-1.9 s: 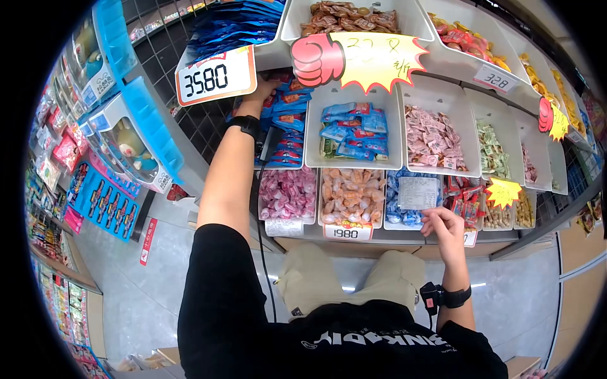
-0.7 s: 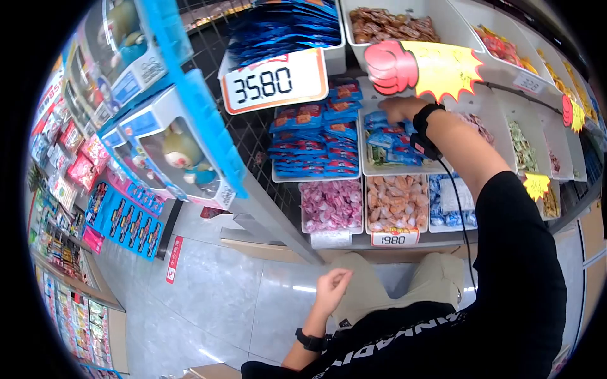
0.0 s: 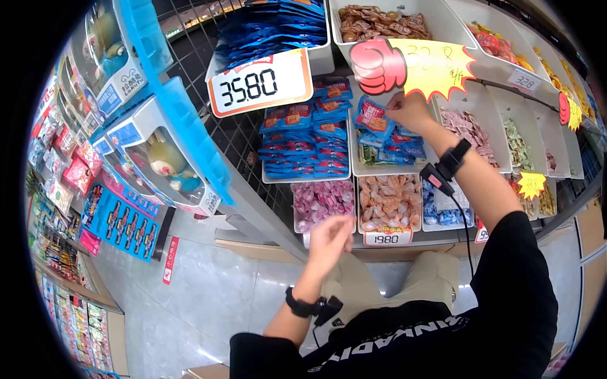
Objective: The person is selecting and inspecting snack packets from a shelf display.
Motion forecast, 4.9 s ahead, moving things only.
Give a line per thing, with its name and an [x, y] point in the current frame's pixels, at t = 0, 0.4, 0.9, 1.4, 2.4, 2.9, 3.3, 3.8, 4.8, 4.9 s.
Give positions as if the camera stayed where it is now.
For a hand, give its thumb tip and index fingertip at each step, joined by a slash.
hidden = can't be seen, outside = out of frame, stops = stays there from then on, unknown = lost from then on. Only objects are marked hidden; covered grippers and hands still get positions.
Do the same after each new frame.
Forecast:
blue and red snack packet: [374, 117] [380, 158] [289, 105] hidden hidden hidden hidden hidden hidden hidden
blue and red snack packet: hidden [398, 115] [398, 115] [398, 115] [393, 115] [388, 115] [394, 108] [411, 205] [341, 200] [314, 189]
left hand: [351, 222]/[353, 216] [374, 165]/[375, 159] [276, 94]/[278, 93] [278, 81]/[267, 78] [320, 265]/[322, 266] [307, 276]/[310, 276] [344, 262]/[347, 261] [386, 191]/[415, 194] [339, 208]/[336, 190] [316, 197]/[311, 183]
right hand: [386, 113]/[390, 110] [407, 166]/[402, 166] [449, 259]/[447, 255] [469, 277]/[467, 275] [398, 120]/[391, 109] [398, 119]/[391, 109] [405, 104]/[404, 101] [438, 196]/[431, 192] [430, 219]/[427, 207] [436, 223]/[432, 211]

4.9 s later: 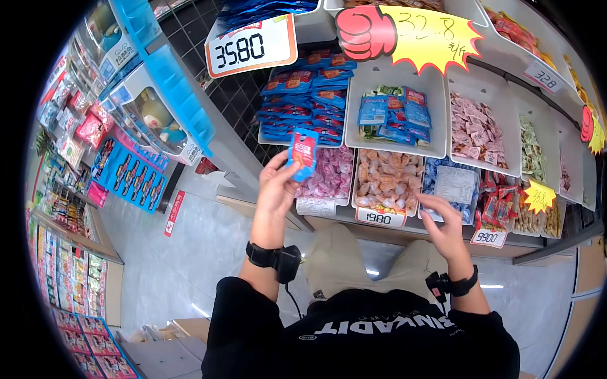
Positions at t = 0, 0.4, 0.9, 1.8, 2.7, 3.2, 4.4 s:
blue and red snack packet: [303, 154] [370, 240] [372, 238] [371, 220] [303, 126] [313, 119] [324, 110]
left hand: [300, 161]/[299, 147] [363, 230]/[370, 215] [358, 227]/[360, 223] [357, 227]/[359, 224] [292, 119]/[294, 121] [302, 112]/[297, 110] [332, 110]/[315, 103]
right hand: [423, 211]/[421, 197] [379, 238]/[374, 215] [374, 233]/[373, 225] [375, 226]/[378, 216] [414, 236]/[412, 225] [412, 236]/[409, 226] unknown

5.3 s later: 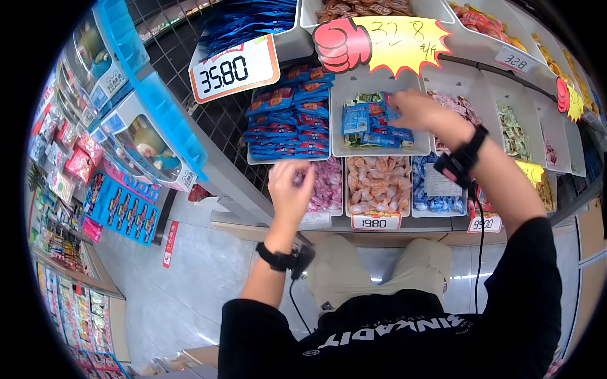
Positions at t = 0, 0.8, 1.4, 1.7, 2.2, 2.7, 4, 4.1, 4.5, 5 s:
blue and red snack packet: [393, 109] [383, 146] [262, 112] [257, 108] [275, 98] [279, 99] hidden hidden hidden hidden
blue and red snack packet: [355, 118] [355, 118] [355, 118] [355, 118] [355, 118] [355, 118] hidden hidden [363, 124] [351, 212]
left hand: [310, 166]/[306, 165] [352, 170]/[346, 154] [249, 115]/[247, 115] [239, 99]/[234, 98] [256, 77]/[247, 66] [275, 81]/[263, 70] [372, 129]/[371, 117] [367, 132]/[364, 121] [348, 113]/[345, 108] [339, 208]/[333, 189]
right hand: [395, 125]/[398, 110] [405, 133]/[401, 140] [419, 205]/[412, 210] [443, 209]/[434, 213] [457, 221]/[449, 224] [453, 223]/[445, 226] [449, 234]/[441, 237] [455, 238]/[447, 240] [451, 221]/[444, 215] [359, 219]/[354, 218]

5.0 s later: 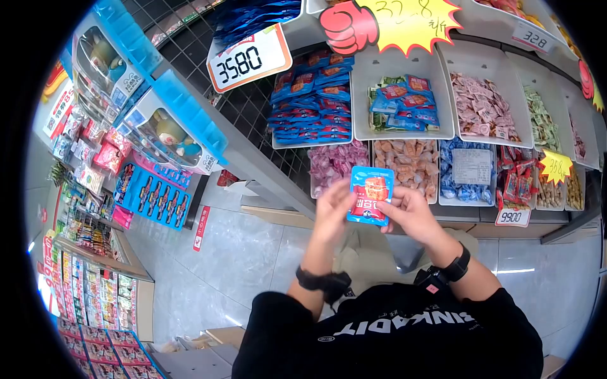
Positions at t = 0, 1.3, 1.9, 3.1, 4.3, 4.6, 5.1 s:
blue and red snack packet: [370, 196] [279, 119] [277, 119] hidden hidden hidden hidden
left hand: [358, 192]/[354, 172] [267, 114]/[272, 120] [267, 109]/[270, 117] [277, 118]/[271, 114] [326, 211]/[328, 208] [311, 229]/[314, 226] [341, 176]/[326, 148]
right hand: [378, 204]/[374, 203] [417, 188]/[412, 193] [430, 192]/[423, 197] [430, 194]/[423, 199] [407, 109]/[408, 97] [408, 107]/[405, 93] [410, 96]/[415, 94]

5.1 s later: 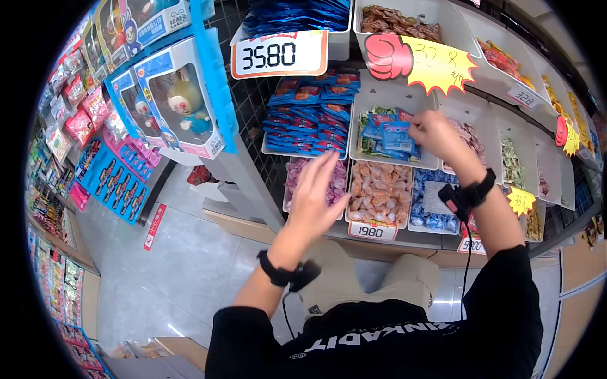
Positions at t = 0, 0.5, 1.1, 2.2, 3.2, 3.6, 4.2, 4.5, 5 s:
blue and red snack packet: [396, 136] [353, 162] [294, 122] [311, 117] hidden hidden hidden hidden hidden
blue and red snack packet: hidden [386, 119] [386, 119] [386, 119] [382, 118] [374, 120] [394, 134] [379, 180] [279, 119]
left hand: [344, 188]/[339, 158] [334, 166]/[343, 157] [277, 122]/[285, 114] [303, 121]/[309, 116] [317, 228]/[318, 224] [290, 246]/[291, 241] [351, 173]/[346, 138] [353, 178]/[371, 163] [263, 128]/[272, 115]
right hand: [412, 127]/[415, 126] [371, 176]/[369, 168] [420, 202]/[418, 193] [422, 206]/[419, 200] [395, 123]/[392, 114] [390, 127]/[385, 121] [407, 138]/[398, 129] [398, 182]/[393, 166] [416, 227]/[414, 215]

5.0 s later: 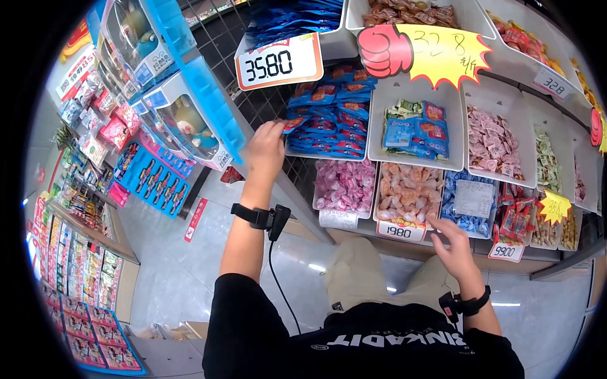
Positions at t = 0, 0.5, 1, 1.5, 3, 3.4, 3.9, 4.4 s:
blue and red snack packet: [294, 123] [299, 114] [300, 113] hidden hidden hidden hidden hidden
blue and red snack packet: [433, 112] [433, 112] [433, 112] [433, 112] [408, 171] [388, 210] [313, 118] [314, 111]
left hand: [278, 134]/[285, 120] [287, 124]/[294, 112] [292, 119]/[295, 116] [298, 141]/[300, 135] [389, 198]/[375, 158] [362, 206]/[377, 193] [295, 117]/[306, 107] [296, 112]/[306, 105]
right hand: [435, 234]/[434, 220] [440, 234]/[439, 220] [446, 236]/[444, 222] [451, 165]/[448, 153] [435, 169]/[429, 162] [413, 226]/[411, 207] [447, 259]/[449, 245] [448, 255]/[448, 241]

